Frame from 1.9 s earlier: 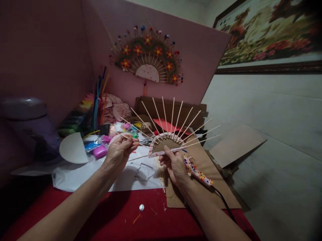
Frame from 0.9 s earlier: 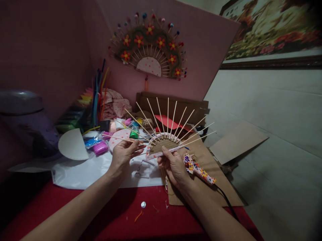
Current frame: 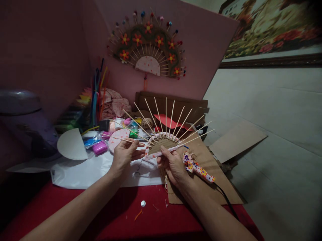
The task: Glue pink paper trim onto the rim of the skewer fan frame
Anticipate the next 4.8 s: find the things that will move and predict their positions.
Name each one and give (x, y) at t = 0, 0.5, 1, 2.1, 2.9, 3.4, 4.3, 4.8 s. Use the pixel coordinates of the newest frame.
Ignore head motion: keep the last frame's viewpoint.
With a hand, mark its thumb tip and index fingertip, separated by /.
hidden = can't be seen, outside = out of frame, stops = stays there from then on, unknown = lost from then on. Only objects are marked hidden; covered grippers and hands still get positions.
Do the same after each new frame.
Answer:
left hand: (141, 141)/(136, 143) (141, 141)/(136, 144) (141, 141)/(137, 144) (142, 141)/(138, 143) (142, 141)/(138, 143) (141, 139)/(140, 143) (142, 141)/(143, 145) (142, 141)/(143, 145)

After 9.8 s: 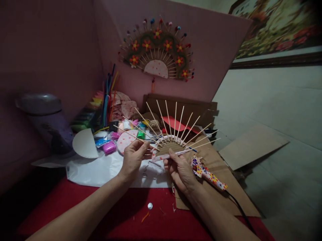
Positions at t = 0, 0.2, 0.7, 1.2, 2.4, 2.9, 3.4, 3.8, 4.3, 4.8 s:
cardboard fan frame with skewer ribs: (170, 143) (170, 143) (170, 142) (170, 142) (165, 136) (162, 137) (159, 139) stops
floral hot glue gun: (208, 175) (208, 175) (208, 175) (208, 175) (208, 175) (200, 168) (185, 163) (169, 160) (165, 160) (165, 160)
single wooden skewer: (135, 137) (135, 136) (135, 136) (135, 136) (130, 131) (127, 126) (130, 122) (133, 121) (131, 125) (134, 124)
left hand: (150, 142)/(149, 146) (150, 142)/(149, 146) (150, 142)/(150, 146) (150, 142)/(149, 146) (154, 146)/(151, 141) (154, 145)/(150, 141) (154, 147)/(151, 141) (155, 152)/(154, 144) (153, 151)/(153, 143) (153, 151)/(151, 136)
right hand: (170, 151)/(171, 154) (171, 150)/(171, 154) (172, 150)/(170, 154) (171, 150)/(171, 153) (176, 157)/(172, 154) (210, 179)/(201, 163) (186, 183)/(184, 177) (167, 172)/(164, 165) (167, 167)/(164, 167) (168, 167)/(167, 168)

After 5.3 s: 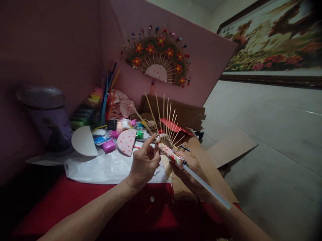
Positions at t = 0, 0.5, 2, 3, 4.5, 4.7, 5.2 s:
cardboard fan frame with skewer ribs: (164, 139) (165, 139) (161, 138) (170, 136) (167, 141) stops
floral hot glue gun: (172, 155) (173, 156) hidden (200, 173) stops
single wooden skewer: (144, 123) (152, 117) (138, 118) (144, 122) (134, 131) stops
left hand: (159, 151)/(157, 134) (159, 152)/(157, 135) (155, 143)/(148, 131) (159, 145)/(153, 133) (153, 139)/(152, 141) stops

